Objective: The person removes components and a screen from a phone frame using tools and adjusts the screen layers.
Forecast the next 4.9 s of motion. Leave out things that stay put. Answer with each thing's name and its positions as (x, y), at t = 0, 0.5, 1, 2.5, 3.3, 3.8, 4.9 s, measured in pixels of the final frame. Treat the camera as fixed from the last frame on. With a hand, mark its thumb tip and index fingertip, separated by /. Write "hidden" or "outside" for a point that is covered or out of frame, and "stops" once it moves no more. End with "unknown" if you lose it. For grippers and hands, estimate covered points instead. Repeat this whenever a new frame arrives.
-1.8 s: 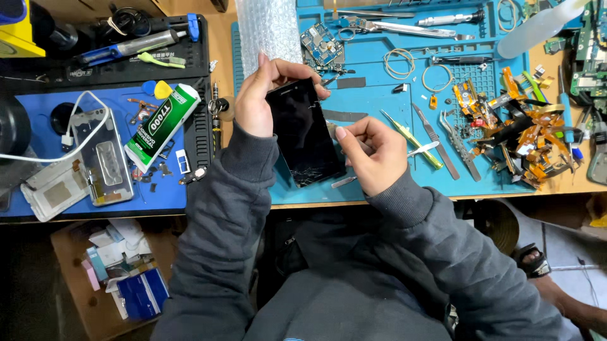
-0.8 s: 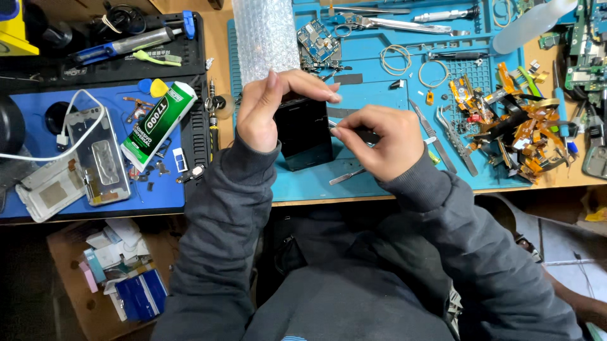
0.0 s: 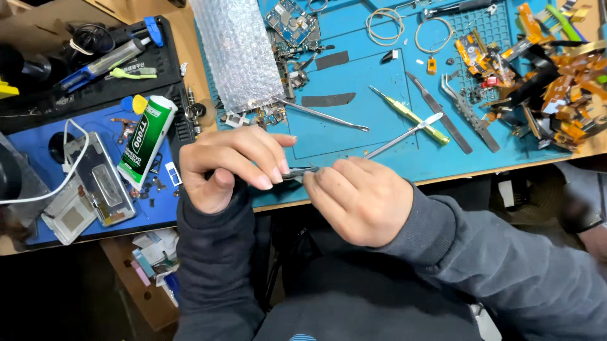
cracked black phone screen with white backing: (287, 176) (284, 178) (282, 179) (294, 181) (295, 178) (297, 181) (308, 188)
thin flat metal pry tool: (307, 173) hidden hidden (303, 188) (302, 188) (304, 189) (323, 172)
left hand: (223, 175)/(273, 186) (224, 187)/(263, 197) (279, 183)/(259, 145) (285, 182)/(271, 159) (286, 181)/(264, 157) (293, 185)/(271, 167) (320, 180)/(316, 141)
right hand: (309, 190)/(313, 183) (306, 201)/(307, 189) (309, 196)/(305, 180) (309, 194)/(315, 192) (308, 198)/(314, 188) (314, 197)/(312, 183) (331, 171)/(348, 181)

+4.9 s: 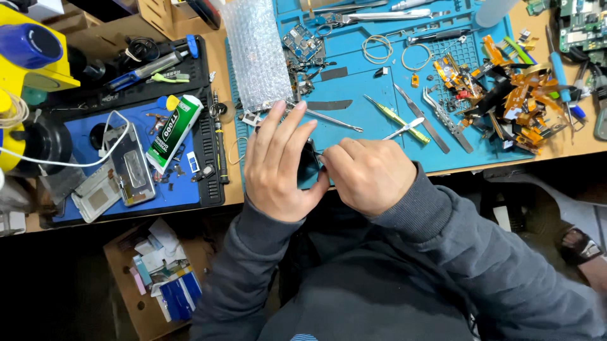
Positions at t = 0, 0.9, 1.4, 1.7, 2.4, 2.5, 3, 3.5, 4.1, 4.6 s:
cracked black phone screen with white backing: (306, 163) hidden hidden hidden (317, 123) (316, 124) (318, 127) (322, 131) (292, 143) (290, 143)
metal phone frame: hidden (266, 179) (287, 187) (280, 180) hidden hidden hidden hidden hidden hidden
thin flat metal pry tool: (320, 157) (293, 205) (299, 233) (305, 205) (335, 129) (336, 128) (341, 122) (349, 124) (355, 134) (359, 141)
left hand: (316, 160)/(314, 123) (309, 182)/(199, 181) (333, 204)/(236, 173) (317, 187)/(230, 147) (331, 135)/(319, 91) (333, 135)/(319, 89) (329, 137)/(320, 89) (332, 139)/(332, 96) (333, 155)/(323, 103) (331, 157)/(318, 112)
right hand: (326, 157)/(340, 166) (301, 216)/(295, 192) (298, 241)/(298, 227) (309, 217)/(303, 199) (339, 125)/(337, 136) (339, 123)/(336, 134) (341, 112)/(339, 125) (354, 116)/(355, 124) (343, 148)/(350, 147) (317, 47)/(325, 28)

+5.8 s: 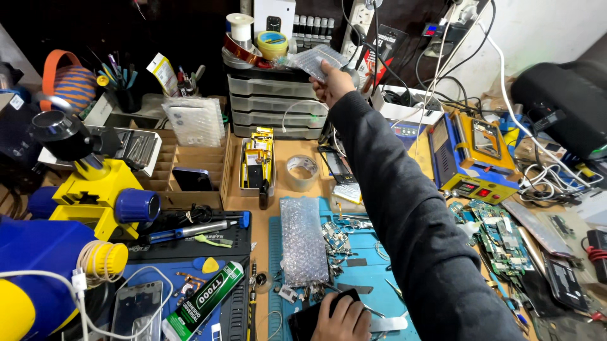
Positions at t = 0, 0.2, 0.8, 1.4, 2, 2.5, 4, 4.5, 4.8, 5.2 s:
cracked black phone screen with white backing: (318, 318) (319, 317) (336, 321) (333, 327) (333, 327) (333, 327) (333, 327) (350, 318) (351, 323) (364, 335)
thin flat metal pry tool: (388, 324) (388, 324) (388, 324) (388, 324) (388, 324) (388, 324) (388, 324) (388, 324) (397, 333) outside
bubble-wrapped package with label: (316, 62) (323, 66) (410, 107) (601, 243) (524, 195) (391, 119) hidden hidden hidden hidden
left hand: (371, 318)/(365, 314) (371, 320)/(368, 313) outside outside outside outside/(383, 336) outside/(371, 309) (377, 337)/(369, 295) outside/(372, 293) outside/(386, 307)
right hand: (323, 60)/(319, 70) (329, 65)/(322, 74) (381, 114)/(378, 126) (482, 191)/(468, 199) (456, 175)/(457, 193) (387, 113)/(377, 127) (392, 252)/(390, 243) (390, 333)/(393, 320) outside/(394, 329) outside

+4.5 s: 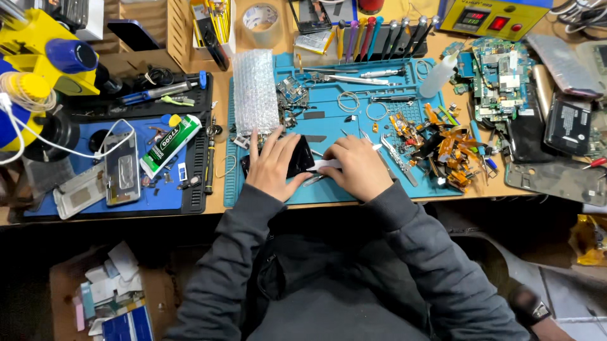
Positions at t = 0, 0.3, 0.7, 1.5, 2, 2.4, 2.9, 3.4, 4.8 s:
cracked black phone screen with white backing: (287, 159) (288, 163) (288, 167) (292, 171) (294, 171) (292, 171) (293, 172) (293, 173) (298, 175)
thin flat metal pry tool: (326, 165) (328, 169) (319, 180) (321, 181) (318, 179) hidden hidden hidden hidden
left hand: (311, 174)/(300, 136) (303, 179)/(300, 133) (315, 185)/(302, 139) (317, 180)/(307, 146) (315, 178)/(305, 146) (314, 178)/(305, 146) (312, 182)/(305, 147) (311, 186)/(302, 146) (321, 191)/(312, 150)
right hand: (323, 171)/(328, 160) (319, 174)/(324, 166) (321, 180)/(322, 184) (323, 179)/(326, 182) (322, 182)/(327, 186) (320, 183)/(328, 188) (323, 188)/(328, 191) (321, 188)/(323, 189) (324, 168)/(323, 173)

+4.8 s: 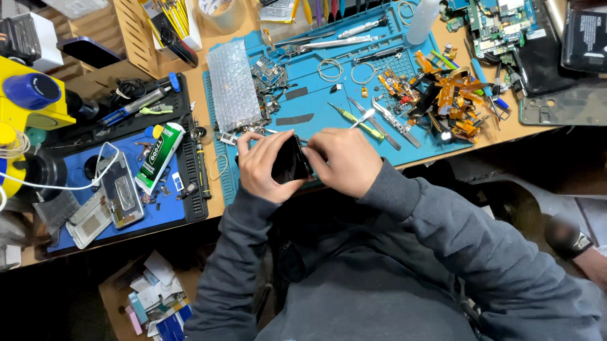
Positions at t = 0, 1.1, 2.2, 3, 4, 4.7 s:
cracked black phone screen with white backing: (286, 161) (281, 162) (275, 159) (255, 167) (267, 172) (257, 177)
metal phone frame: hidden hidden (290, 151) (273, 160) (291, 164) (312, 165)
thin flat metal pry tool: hidden hidden (319, 131) (298, 130) stops
left hand: (312, 173)/(292, 133) (309, 174)/(283, 136) (311, 169)/(276, 135) (301, 184)/(256, 143) (287, 200)/(262, 140) (275, 199)/(247, 140)
right hand: (310, 148)/(312, 154) (304, 145)/(309, 152) (341, 135)/(326, 140) (320, 156)/(292, 109) (286, 199)/(282, 129) (313, 199)/(315, 127)

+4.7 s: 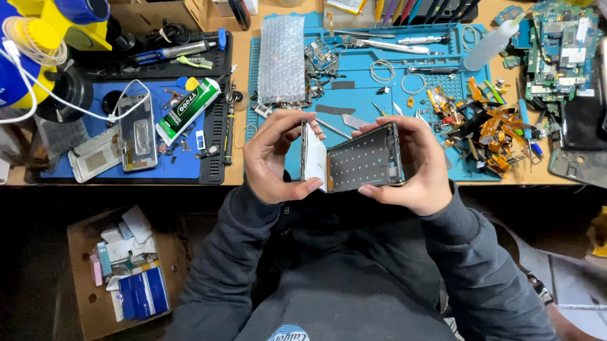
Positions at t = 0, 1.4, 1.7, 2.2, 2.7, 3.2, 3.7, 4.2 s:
cracked black phone screen with white backing: (313, 156) (291, 143) (291, 139) (280, 132) (272, 134) (257, 133) (259, 132) (307, 139)
metal phone frame: (365, 159) (386, 152) (385, 150) (382, 142) (376, 138) (390, 126) (395, 138) (419, 156)
left hand: (326, 183)/(311, 117) (270, 155)/(275, 93) (268, 143)/(276, 87) (249, 135)/(252, 90) (242, 140)/(239, 93) (243, 149)/(214, 97) (238, 127)/(228, 92) (313, 164)/(323, 108)
right hand: (356, 193)/(379, 123) (391, 185)/(409, 112) (389, 179)/(406, 108) (387, 160)/(416, 100) (374, 161)/(411, 102) (377, 149)/(431, 96) (393, 175)/(445, 112) (423, 201)/(485, 130)

